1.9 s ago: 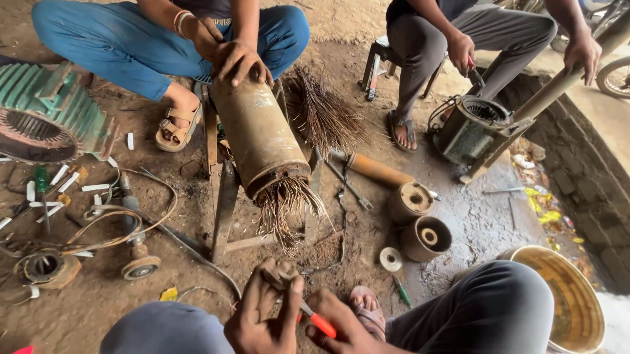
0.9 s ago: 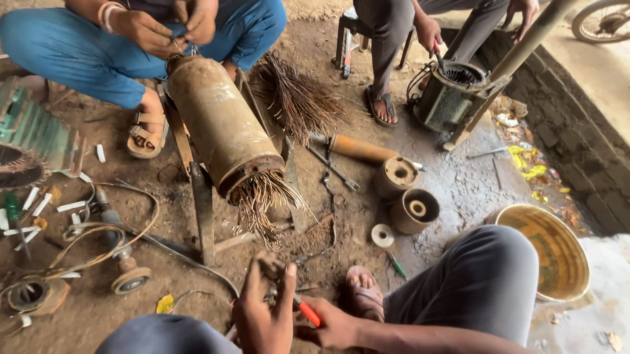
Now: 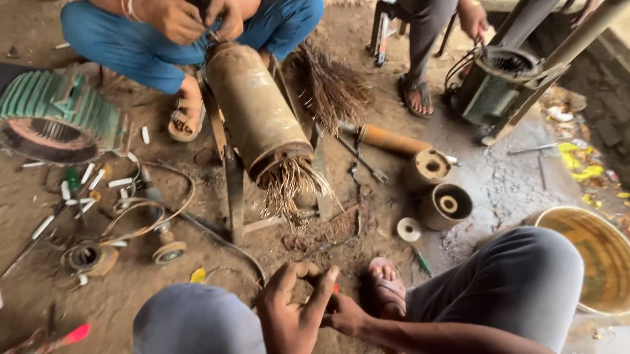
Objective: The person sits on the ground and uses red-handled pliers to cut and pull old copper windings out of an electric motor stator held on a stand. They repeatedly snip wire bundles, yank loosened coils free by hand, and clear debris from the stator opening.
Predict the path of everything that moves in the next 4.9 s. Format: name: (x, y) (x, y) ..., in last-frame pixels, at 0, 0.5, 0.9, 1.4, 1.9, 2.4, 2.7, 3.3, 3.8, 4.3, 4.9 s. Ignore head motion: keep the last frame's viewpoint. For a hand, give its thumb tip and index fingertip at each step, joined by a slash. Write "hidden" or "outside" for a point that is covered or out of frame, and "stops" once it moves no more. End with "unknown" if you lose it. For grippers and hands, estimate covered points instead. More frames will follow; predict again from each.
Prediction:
bundle of copper winding wires: (289, 187) (289, 187) (298, 181) (296, 181) (289, 179) (289, 180) (284, 180) (299, 180) stops
left hand: (332, 271)/(316, 276) (273, 173)/(270, 181) (293, 166)/(278, 197) (299, 170)/(297, 165) (287, 175)/(291, 191) (278, 173)/(291, 189) (264, 168)/(294, 180) (287, 170)/(300, 178) (283, 177)/(293, 181) (291, 162)/(296, 175) (289, 175)/(301, 184)
right hand: (308, 320)/(306, 282) (314, 308)/(306, 286) (330, 182)/(339, 196) (303, 192)/(286, 170) (297, 173)/(290, 185) (304, 177)/(297, 194) (309, 178)/(310, 203) (315, 195)/(306, 193) (313, 186)/(313, 204) (319, 199)/(311, 185) (321, 198)/(319, 195)

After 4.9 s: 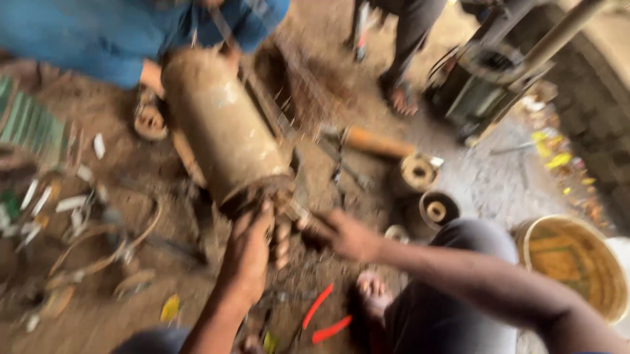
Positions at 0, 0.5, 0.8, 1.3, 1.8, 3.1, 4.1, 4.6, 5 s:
left hand: (267, 205)/(281, 214) (231, 223)/(238, 227) (301, 164)/(287, 163) (281, 182)/(265, 181) (219, 183)/(216, 177) (240, 232)/(224, 240) (237, 232)/(232, 232) (235, 231)/(229, 232) (244, 226)/(245, 229)
right hand: (304, 226)/(302, 219) (308, 230)/(317, 229) (285, 229)/(281, 213) (268, 233)/(259, 217) (354, 129)/(350, 120) (324, 208)/(312, 229) (305, 268)/(301, 257) (319, 260)/(310, 255) (297, 244)/(292, 240)

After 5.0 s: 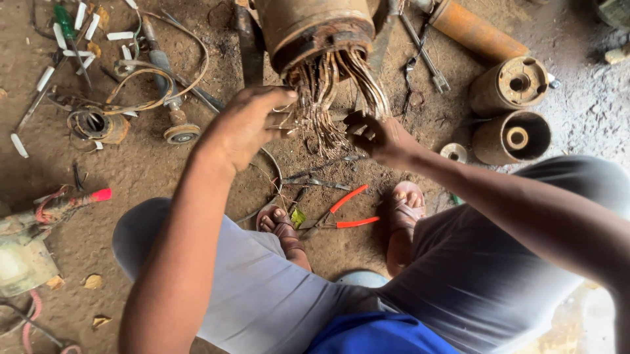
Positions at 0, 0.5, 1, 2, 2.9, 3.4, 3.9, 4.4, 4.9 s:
left hand: (294, 93)/(294, 99) (302, 91)/(300, 90) (302, 88)/(305, 88) (298, 98)/(292, 109) (296, 99)/(297, 123) (290, 103)/(282, 111) (286, 103)/(284, 92) (292, 103)/(293, 95) (227, 77)/(213, 66)
right hand: (346, 134)/(341, 128) (307, 117)/(300, 103) (334, 115)/(319, 86) (334, 108)/(335, 117) (339, 113)/(349, 115) (387, 105)/(383, 107) (365, 131)/(363, 119) (355, 133)/(354, 121) (396, 84)/(402, 73)

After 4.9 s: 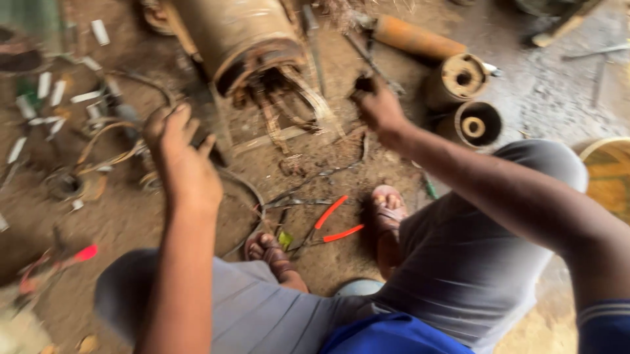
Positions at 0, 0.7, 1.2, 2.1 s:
left hand: (180, 112)/(167, 106) (210, 102)/(186, 86) (238, 110)/(214, 88) (244, 112)/(220, 90)
right hand: (347, 95)/(352, 84) (340, 63)/(333, 63) (336, 89)/(332, 86) (324, 112)/(314, 106)

